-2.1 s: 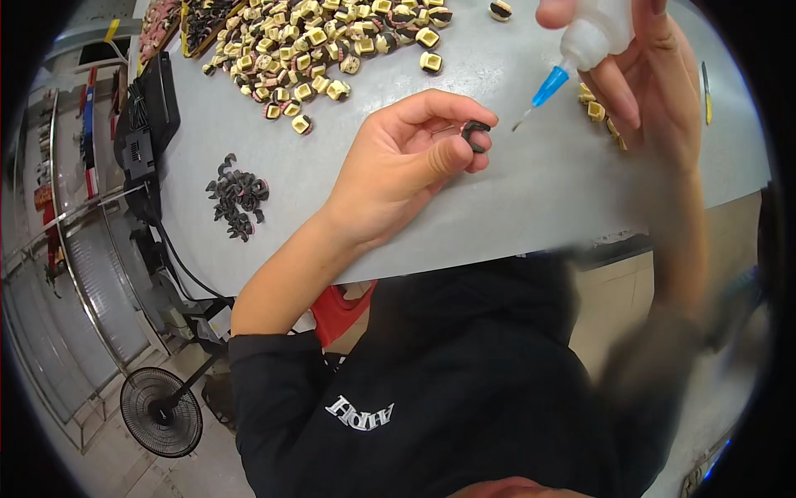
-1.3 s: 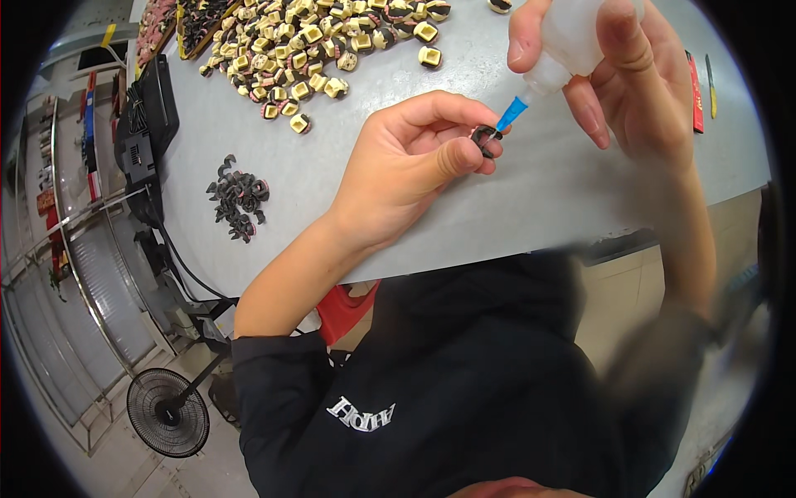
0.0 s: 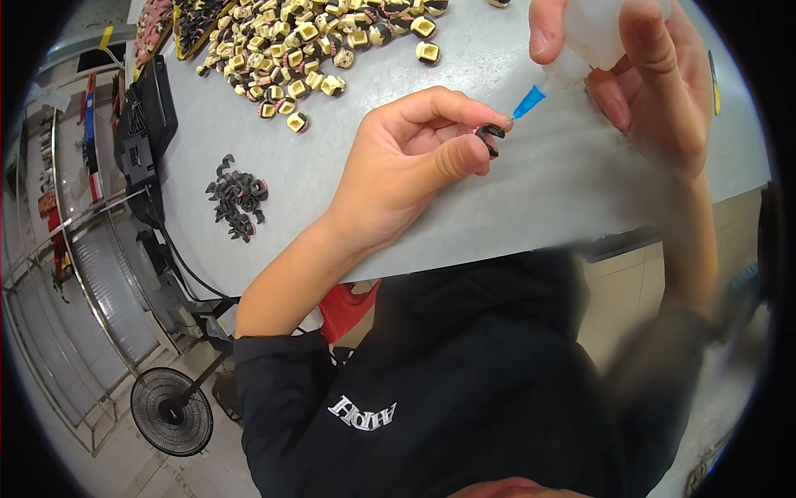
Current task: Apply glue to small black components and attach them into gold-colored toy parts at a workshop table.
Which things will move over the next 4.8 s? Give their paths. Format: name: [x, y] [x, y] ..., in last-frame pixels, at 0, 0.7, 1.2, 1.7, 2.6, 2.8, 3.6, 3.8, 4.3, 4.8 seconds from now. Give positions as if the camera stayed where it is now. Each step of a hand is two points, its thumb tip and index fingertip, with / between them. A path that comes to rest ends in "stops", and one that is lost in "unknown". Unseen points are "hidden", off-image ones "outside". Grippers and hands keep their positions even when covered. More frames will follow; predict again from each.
translucent glue bottle with blue nozzle: [591, 35] [617, 10] outside outside stops
small black curved component: [489, 137] [487, 133] [482, 126] [485, 124] [458, 137] [446, 135] [454, 133] [456, 121] [424, 107] [392, 80]
small gold toy part: hidden hidden hidden hidden [499, 90] [478, 126] [473, 131] [473, 123] [430, 123] [385, 78]
left hand: [478, 148]/[494, 124] [473, 140]/[500, 120] [469, 125]/[496, 116] [469, 120]/[496, 116] [477, 157]/[459, 113] [477, 157]/[451, 111] [470, 153]/[463, 103] [475, 147]/[463, 90] [468, 132]/[450, 78] [369, 93]/[444, 77]

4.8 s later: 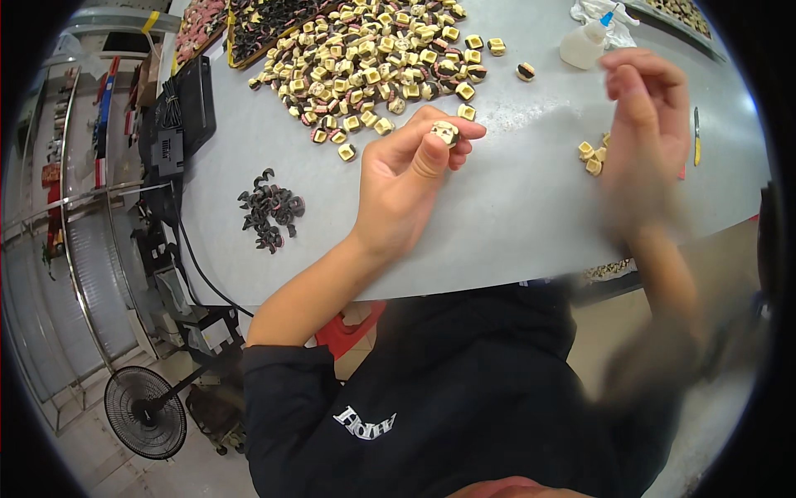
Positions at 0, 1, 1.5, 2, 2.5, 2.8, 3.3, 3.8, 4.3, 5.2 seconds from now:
translucent glue bottle with blue nozzle: [582, 45] [586, 41] [584, 32] [613, 45] [598, 100] [586, 116] [585, 124] [595, 122] [593, 119] [571, 80]
small black curved component: hidden hidden hidden [512, 161] [512, 192] [512, 200] [513, 202] [513, 202] [514, 200] [510, 190]
left hand: [437, 143]/[481, 137] [264, 141]/[253, 121] [275, 162]/[273, 148] [500, 178]/[507, 152] [506, 209]/[515, 178] [508, 218]/[515, 181] [510, 218]/[516, 184] [511, 222]/[516, 188] [513, 223]/[517, 190] [508, 210]/[511, 184]
right hand: [606, 80]/[598, 53] [580, 49]/[584, 22] [584, 41]/[587, 23] [641, 40]/[596, 12] [626, 59]/[578, 68] [614, 73]/[567, 78] [603, 86]/[567, 86] [609, 80]/[576, 82] [607, 78]/[576, 81] [648, 38]/[608, 32]

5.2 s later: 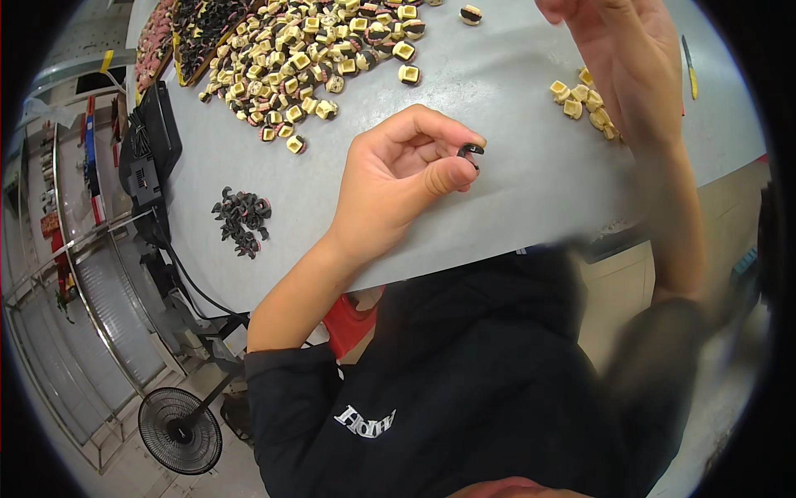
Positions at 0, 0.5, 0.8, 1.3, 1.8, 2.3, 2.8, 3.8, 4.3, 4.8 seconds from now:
translucent glue bottle with blue nozzle: [518, 8] outside outside stops
small black curved component: [469, 152] [467, 140] [459, 140] [462, 139] [461, 138] [460, 137] [439, 126] [410, 99] [406, 100] [412, 95]
small gold toy part: hidden hidden hidden hidden [568, 72] [540, 61] [453, 131] [411, 108] stops
left hand: [467, 175]/[470, 144] [464, 153]/[470, 135] [458, 152]/[464, 135] [454, 147]/[463, 134] unknown
right hand: outside outside [570, 23]/outside [589, 79]/[597, 49] [577, 80]/[576, 47] [551, 71]/[539, 48] [481, 145]/[483, 123] [453, 136]/[452, 120] [460, 125]/[467, 96] [465, 126]/[487, 105]

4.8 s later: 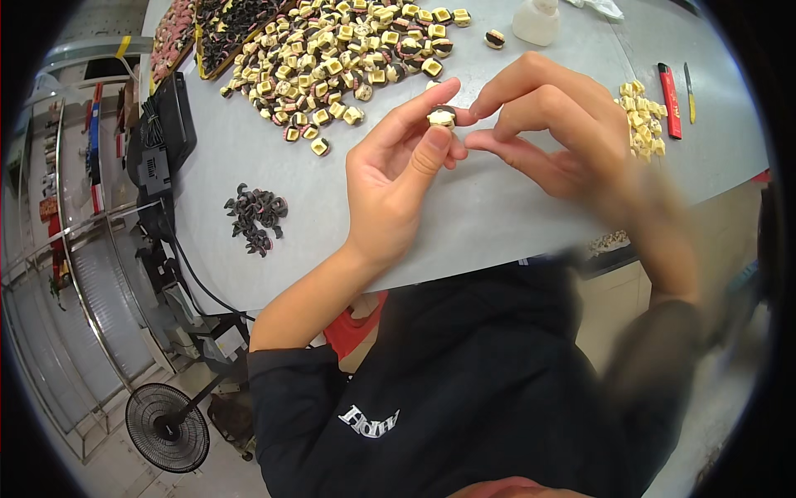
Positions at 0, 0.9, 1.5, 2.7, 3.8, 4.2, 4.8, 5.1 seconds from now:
translucent glue bottle with blue nozzle: [536, 21] [536, 21] [536, 21] [531, 26] [543, 4] outside [541, 14] [527, 36]
small black curved component: [442, 110] [456, 136] hidden hidden hidden hidden hidden hidden
small gold toy part: [442, 118] [449, 146] hidden hidden hidden hidden hidden hidden
small black curved component: hidden hidden hidden hidden [475, 156] [460, 147] [442, 133] [443, 144]
left hand: [441, 128]/[450, 87] [455, 154]/[467, 115] [290, 87]/[266, 50] [227, 234]/[221, 227] [451, 172]/[466, 147] [456, 168]/[465, 142] [440, 151]/[442, 123] [443, 162]/[440, 133]
right hand: [488, 142]/[512, 125] [486, 147]/[492, 116] [515, 21]/outside [529, 36]/[540, 11] [542, 20]/outside outside outside [564, 21]/[519, 17]

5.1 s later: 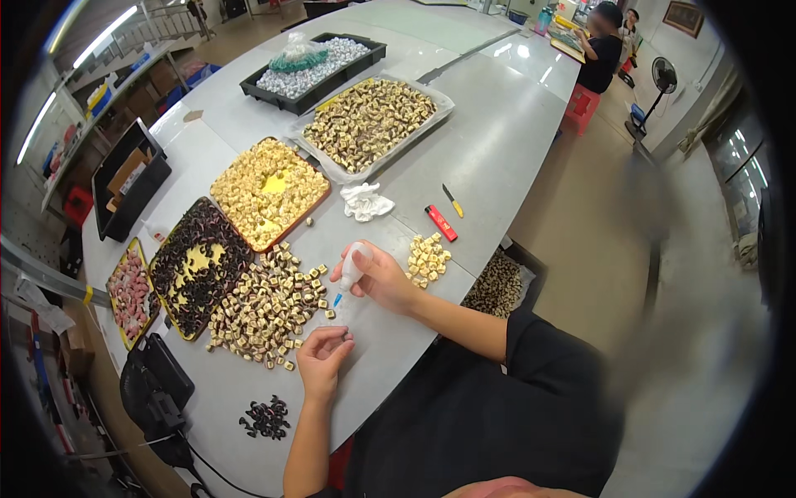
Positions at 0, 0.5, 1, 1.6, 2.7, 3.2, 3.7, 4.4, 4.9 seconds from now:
translucent glue bottle with blue nozzle: [352, 266] [360, 267] [363, 284] [364, 289] [366, 288] [365, 289] [362, 288] [378, 238] [380, 244]
left hand: [351, 344]/[342, 331] [357, 346]/[340, 324] [362, 348]/[348, 328] [364, 348]/[351, 328] [368, 349]/[354, 329] [367, 349]/[353, 329] [366, 349]/[353, 329] stops
right hand: [361, 251]/[345, 258] [370, 246]/[351, 254] [364, 270]/[355, 274] [364, 273]/[356, 276] [371, 273]/[359, 273] [369, 275]/[360, 273] [364, 277]/[363, 269] [387, 241]/[388, 219] [399, 293]/[391, 281]

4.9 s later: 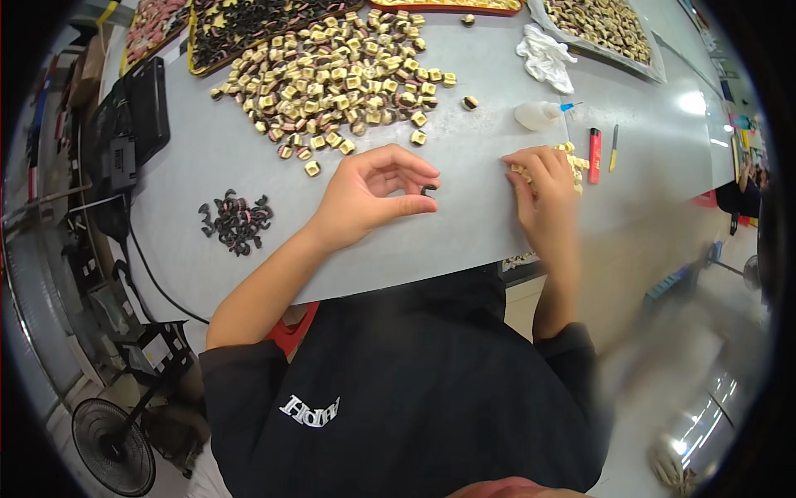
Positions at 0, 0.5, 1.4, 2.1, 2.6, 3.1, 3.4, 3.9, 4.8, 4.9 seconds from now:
small black curved component: [428, 189] [422, 185] [416, 198] [440, 199] [437, 212] [422, 148] hidden hidden hidden hidden
small gold toy part: [516, 168] [472, 174] [431, 193] [449, 204] [443, 215] [424, 147] hidden hidden hidden hidden
left hand: [430, 209]/[432, 176] [428, 208]/[425, 176] [421, 211]/[414, 188] [428, 213]/[429, 179] [425, 217]/[441, 197] [334, 154]/[334, 127] [201, 211]/[193, 199] [216, 196]/[210, 195] stops
right hand: [508, 180]/[515, 162] [465, 184]/[471, 160] [432, 199]/[434, 176] [446, 207]/[447, 165] [442, 220]/[447, 168] [439, 165]/[444, 153] [450, 162]/[446, 149] [440, 171]/[435, 158] stops

